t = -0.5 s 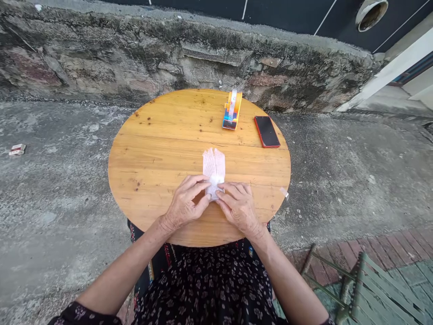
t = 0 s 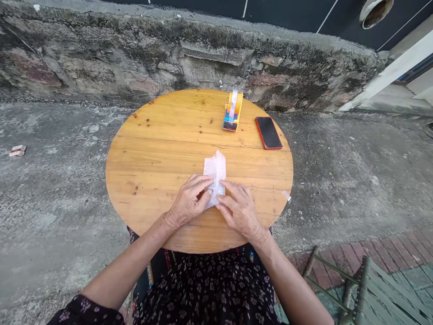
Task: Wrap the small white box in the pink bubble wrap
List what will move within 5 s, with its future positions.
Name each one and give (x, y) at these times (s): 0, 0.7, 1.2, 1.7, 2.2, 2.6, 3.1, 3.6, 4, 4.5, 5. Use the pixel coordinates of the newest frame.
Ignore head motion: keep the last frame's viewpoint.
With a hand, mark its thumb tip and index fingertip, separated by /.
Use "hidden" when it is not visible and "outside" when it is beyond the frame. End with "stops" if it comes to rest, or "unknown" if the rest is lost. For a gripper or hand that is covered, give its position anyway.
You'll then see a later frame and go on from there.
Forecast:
left hand: (210, 191)/(217, 183) (210, 191)/(216, 180) (210, 189)/(215, 173) (209, 189)/(219, 177) (210, 192)/(216, 176) (211, 208)/(216, 185) (212, 203)/(217, 183) (212, 208)/(217, 182) (210, 209)/(217, 186) (213, 203)/(220, 186) (216, 199)/(220, 188)
right hand: (218, 204)/(216, 199) (219, 204)/(217, 199) (219, 204)/(216, 196) (218, 203)/(216, 196) (218, 202)/(216, 195) (218, 201)/(218, 191) (217, 203)/(215, 182) (218, 203)/(215, 183) (219, 204)/(214, 183) (219, 197)/(211, 187) (220, 191)/(215, 186)

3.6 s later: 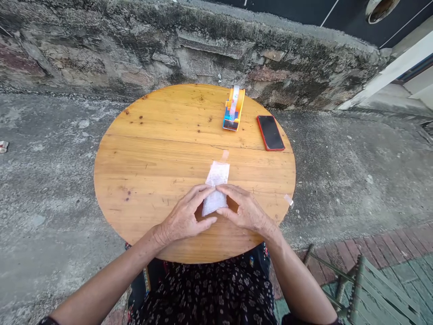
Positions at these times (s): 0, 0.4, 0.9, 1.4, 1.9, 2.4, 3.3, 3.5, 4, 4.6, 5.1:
small white box: (214, 201) (216, 203) (217, 203) (218, 201) (217, 198) (218, 191) (215, 182) (215, 181) (215, 180) (215, 186) (216, 187)
left hand: (212, 215)/(218, 188) (210, 217)/(218, 192) (213, 211)/(220, 192) (216, 207)/(221, 194) (216, 197)/(219, 192) (220, 198)/(220, 179) (213, 175)/(210, 183) (214, 172)/(210, 181) (215, 168)/(212, 176) (208, 177)/(208, 167) (208, 187)/(215, 179)
right hand: (218, 210)/(215, 189) (219, 212)/(215, 190) (220, 206)/(211, 194) (221, 199)/(215, 193) (218, 206)/(215, 191) (216, 201)/(210, 182) (213, 184)/(212, 174) (213, 182)/(213, 174) (216, 177)/(217, 172) (215, 185)/(217, 180) (220, 188)/(217, 173)

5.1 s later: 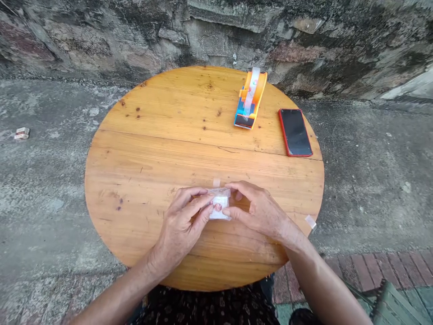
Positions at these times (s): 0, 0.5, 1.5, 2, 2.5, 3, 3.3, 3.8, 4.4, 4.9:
small piece of clear tape: (216, 182) (216, 182) hidden hidden hidden (212, 183) (211, 187) (212, 188) (221, 191) (222, 192)
left hand: (209, 207)/(217, 197) (211, 205)/(215, 194) (210, 204)/(209, 192) stops
right hand: (224, 209)/(222, 188) (230, 201)/(227, 186) (222, 179)/(222, 183) (226, 179)/(206, 177) (219, 176)/(211, 179) (220, 182)/(209, 185) (221, 187)/(208, 189) (219, 186)/(209, 195) (220, 187)/(215, 193) (230, 186)/(216, 182)

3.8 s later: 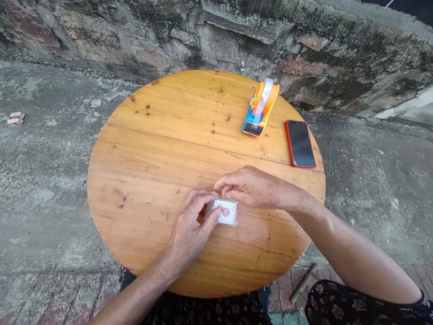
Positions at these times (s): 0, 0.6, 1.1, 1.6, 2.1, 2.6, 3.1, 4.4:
small piece of clear tape: (221, 193) (232, 197) (233, 198) hidden hidden hidden hidden hidden
left hand: (217, 208)/(220, 199) (218, 207)/(220, 199) (217, 207)/(220, 198) (211, 217)/(210, 194) (218, 221)/(215, 195) (206, 232)/(208, 196) (212, 228)/(214, 202) (206, 225)/(203, 195)
right hand: (228, 192)/(219, 200) (231, 193)/(224, 198) (242, 193)/(227, 188) (231, 233)/(243, 195) (225, 229)/(230, 200) (239, 234)/(242, 207) (238, 225)/(237, 206) (235, 230)/(238, 202)

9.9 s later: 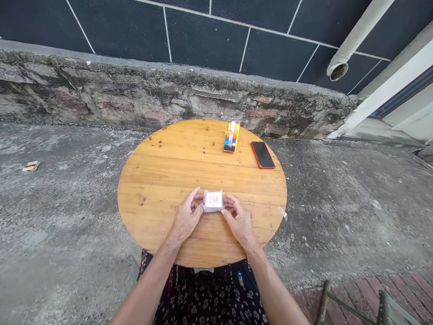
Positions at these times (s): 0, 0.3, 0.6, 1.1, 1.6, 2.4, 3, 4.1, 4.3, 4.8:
left hand: (203, 204)/(199, 187) (199, 202)/(197, 189) (197, 202)/(197, 194) (206, 203)/(205, 199) (206, 214)/(208, 203) (206, 214)/(207, 206) (207, 202)/(206, 197) (208, 194)/(209, 188) (206, 194)/(206, 187) (207, 198)/(206, 192)
right hand: (223, 210)/(225, 195) (228, 210)/(230, 196) (228, 210)/(229, 196) (223, 211)/(222, 201) (226, 214)/(223, 210) (224, 217)/(222, 210) (223, 217)/(221, 202) (218, 201)/(218, 188) stops

